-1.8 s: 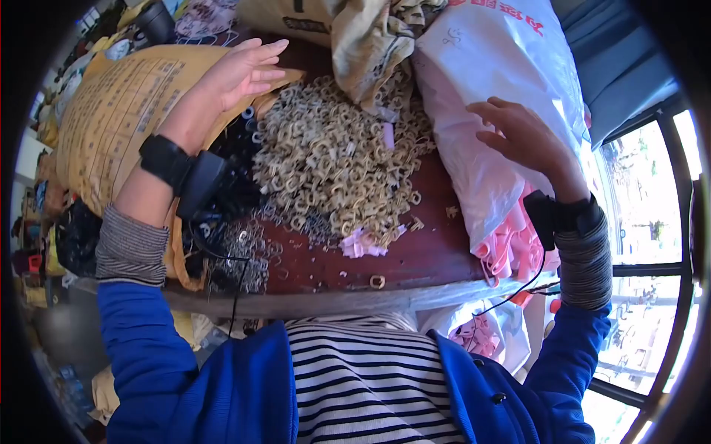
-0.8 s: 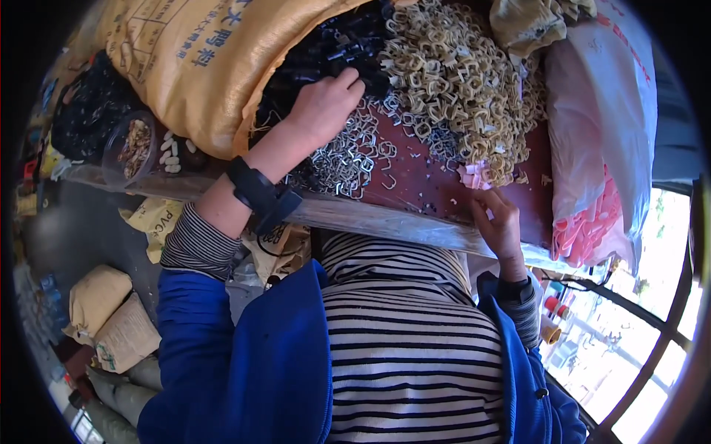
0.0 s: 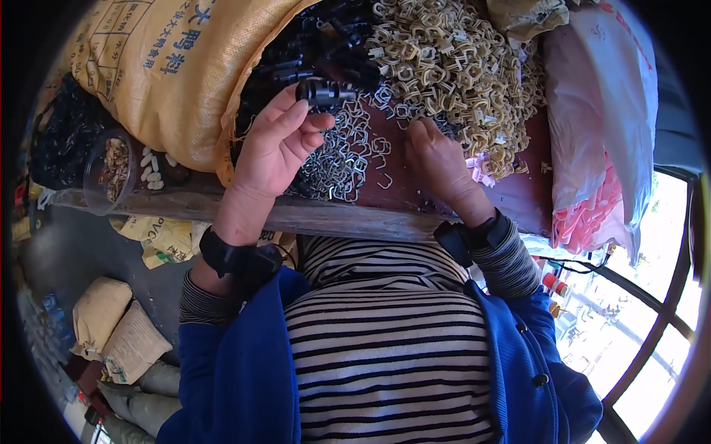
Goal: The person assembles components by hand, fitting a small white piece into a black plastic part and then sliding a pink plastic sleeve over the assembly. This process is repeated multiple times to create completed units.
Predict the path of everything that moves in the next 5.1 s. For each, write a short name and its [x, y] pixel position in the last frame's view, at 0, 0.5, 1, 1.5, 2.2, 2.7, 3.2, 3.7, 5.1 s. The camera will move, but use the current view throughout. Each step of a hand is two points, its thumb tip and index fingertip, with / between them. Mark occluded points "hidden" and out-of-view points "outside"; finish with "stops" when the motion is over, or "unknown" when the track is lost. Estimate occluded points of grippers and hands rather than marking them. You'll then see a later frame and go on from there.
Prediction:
black plastic part: [324, 93] [413, 167] [437, 163] [428, 176] [435, 173] [449, 184] [438, 187] [434, 179] [441, 172]
left hand: [299, 100]/[319, 84] [414, 168]/[421, 152] [445, 182]/[449, 167] [449, 185]/[448, 179] [454, 180]/[454, 178] [443, 178]/[452, 177] [435, 196]/[441, 192] [427, 182]/[435, 184] [427, 179]/[441, 172]
right hand: [410, 140]/[415, 135] [435, 176]/[432, 173] [463, 180]/[459, 166] [461, 180]/[455, 168] [465, 198]/[466, 196] [462, 202]/[469, 194] [443, 206]/[447, 202] [483, 206]/[485, 198] [466, 173]/[451, 178]

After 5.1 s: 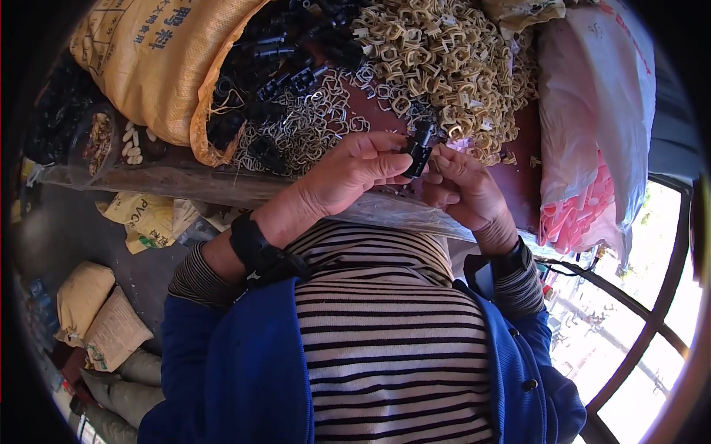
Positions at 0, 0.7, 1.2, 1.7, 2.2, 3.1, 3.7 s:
black plastic part: [419, 150] [411, 145] [416, 154] [416, 159] [401, 151] [420, 154] [425, 146]
off-white plastic ring clip: hidden hidden hidden hidden hidden [451, 163] [434, 155]
left hand: [403, 156]/[420, 151] [395, 149]/[410, 149] [400, 156]/[416, 155] [406, 163]/[416, 164] [398, 158]/[404, 155] [410, 154]/[413, 151] [414, 155]/[418, 148]
right hand: [446, 154]/[431, 158] [426, 170]/[423, 163] [436, 169]/[444, 166] [425, 174]/[433, 173] [476, 178]/[483, 163] [461, 151]/[455, 149] [452, 141]/[444, 136]

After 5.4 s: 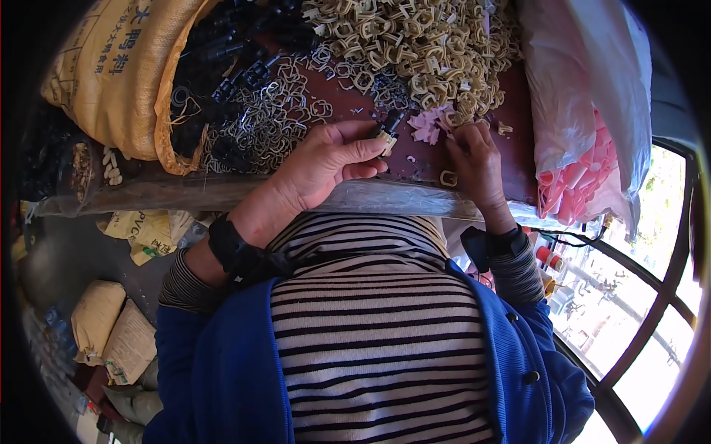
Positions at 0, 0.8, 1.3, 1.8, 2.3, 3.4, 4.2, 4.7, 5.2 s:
black plastic part: [388, 130] [400, 126] [414, 136] [413, 140] [406, 139] [418, 173] [397, 173] [442, 173] [363, 176]
off-white plastic ring clip: [386, 143] [399, 140] [408, 152] [405, 149] [400, 149] [405, 173] hidden hidden hidden
pink plastic sleeve: hidden hidden hidden hidden [573, 187] [433, 180] [433, 183] [472, 190] [393, 183]
small pale pink plastic button: hidden [403, 155] [413, 153] [409, 151] [405, 149] hidden hidden [451, 179] [369, 181]
left hand: [378, 139]/[388, 135] [394, 141]/[401, 138] [408, 155]/[416, 155] [407, 147]/[411, 150] [402, 145]/[398, 134] [410, 171]/[414, 164] [409, 156]/[412, 156] [432, 159]/[430, 156] [406, 105]/[423, 141]
right hand: [457, 139]/[460, 136] [406, 160]/[407, 152] [410, 162]/[416, 144] [561, 200]/[570, 197] [569, 194]/[585, 186] [417, 197]/[428, 145] [477, 188]/[439, 118] [464, 202]/[466, 170] [375, 214]/[383, 152]

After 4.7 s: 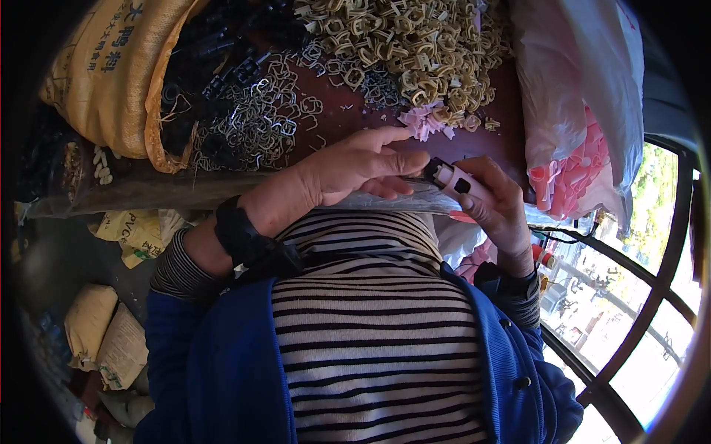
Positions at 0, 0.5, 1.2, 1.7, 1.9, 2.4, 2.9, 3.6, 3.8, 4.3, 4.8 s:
black plastic part: [434, 170] [355, 171] hidden hidden hidden hidden hidden hidden hidden hidden hidden
black plastic part: hidden hidden hidden hidden hidden hidden [259, 63] [272, 99] [280, 96] [324, 112] [332, 115]
off-white plastic ring clip: [422, 177] [422, 177] [422, 177] [440, 176] [438, 180] [383, 163] [442, 115] hidden hidden hidden hidden
pink plastic sleeve: [464, 186] [386, 178] [488, 246] hidden hidden hidden hidden hidden hidden hidden hidden
small pale pink plastic button: [443, 175] [361, 177] hidden hidden hidden hidden hidden hidden hidden hidden hidden
left hand: [424, 155]/[422, 153] [398, 101]/[415, 136] [396, 116]/[390, 111] [320, 137]/[317, 125] [317, 146]/[317, 133] [292, 50]/[298, 26] [232, 62]/[256, 48] [248, 91]/[275, 84] [271, 91]/[294, 89] [348, 128]/[349, 118] [349, 130]/[346, 120]
right hand: [457, 198]/[457, 167] [367, 210]/[375, 147] [482, 264]/[478, 236] [447, 177]/[449, 167] [441, 175]/[443, 165] [399, 175]/[397, 157] [390, 128]/[390, 127] [333, 76]/[333, 66] [345, 102]/[345, 104] [365, 113]/[346, 116] [365, 119]/[348, 118]

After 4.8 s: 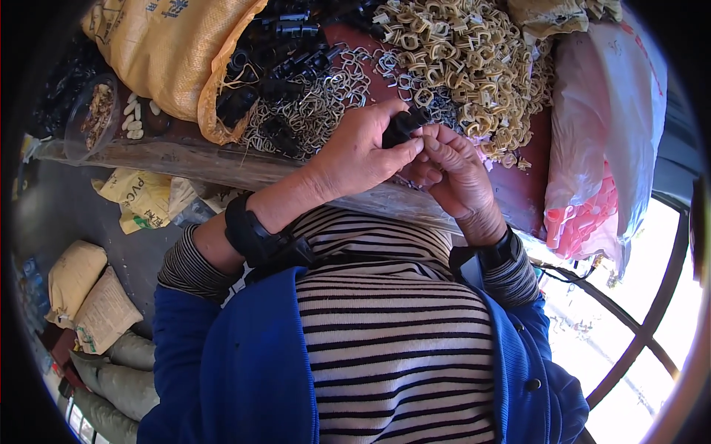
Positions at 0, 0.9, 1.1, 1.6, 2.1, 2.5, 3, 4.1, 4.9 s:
black plastic part: [403, 127] [411, 143] [412, 142] [397, 132] [357, 108] [360, 108] [383, 117] [402, 121] [408, 127]
U-shaped metal clip: hidden hidden hidden hidden hidden [388, 123] [395, 136] hidden hidden
left hand: [417, 145]/[414, 134] [400, 136]/[414, 143] [409, 148]/[419, 152] [383, 127]/[398, 132] [339, 108]/[353, 112] [344, 110]/[358, 112] [365, 117]/[383, 115] [378, 120]/[396, 118] [390, 131]/[406, 130]
right hand: [434, 138]/[418, 133] [414, 162]/[416, 154] [415, 164]/[415, 157] [417, 152]/[420, 139] [380, 127]/[382, 111] [402, 118]/[400, 124] [405, 136]/[405, 138] [418, 135]/[423, 133] [426, 136]/[425, 127]

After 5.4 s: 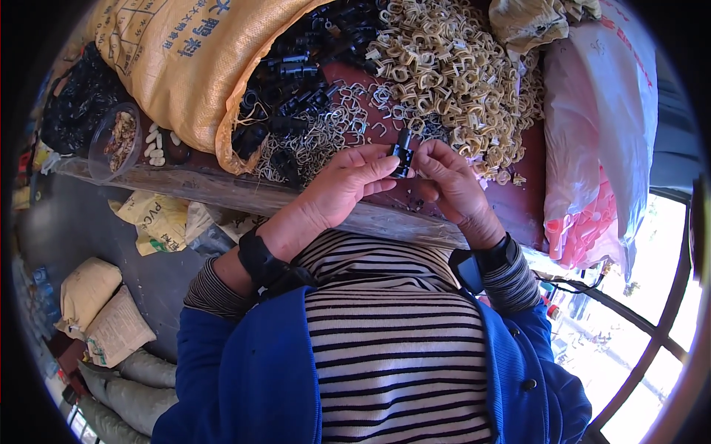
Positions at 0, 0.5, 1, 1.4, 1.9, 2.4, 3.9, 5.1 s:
black plastic part: [401, 154] [411, 153] [395, 141] [402, 156] [414, 170] [408, 172] [401, 91] [502, 197]
off-white plastic ring clip: hidden hidden [407, 172] [408, 188] [427, 172] [411, 177] [397, 98] [497, 196]
small pale pink plastic button: hidden hidden hidden hidden hidden hidden [495, 183] [498, 199]
left hand: [388, 156]/[402, 156] [399, 159]/[416, 156] [380, 143]/[396, 144] [387, 157]/[399, 155] [397, 166]/[413, 168] [398, 171]/[411, 178] [385, 90]/[397, 91] [499, 192]/[498, 198]
right hand: [425, 154]/[411, 151] [419, 158]/[403, 152] [412, 187]/[416, 161] [412, 193]/[416, 182] [440, 174]/[436, 172] [432, 179]/[433, 172] [498, 191]/[494, 181] [516, 221]/[531, 213]

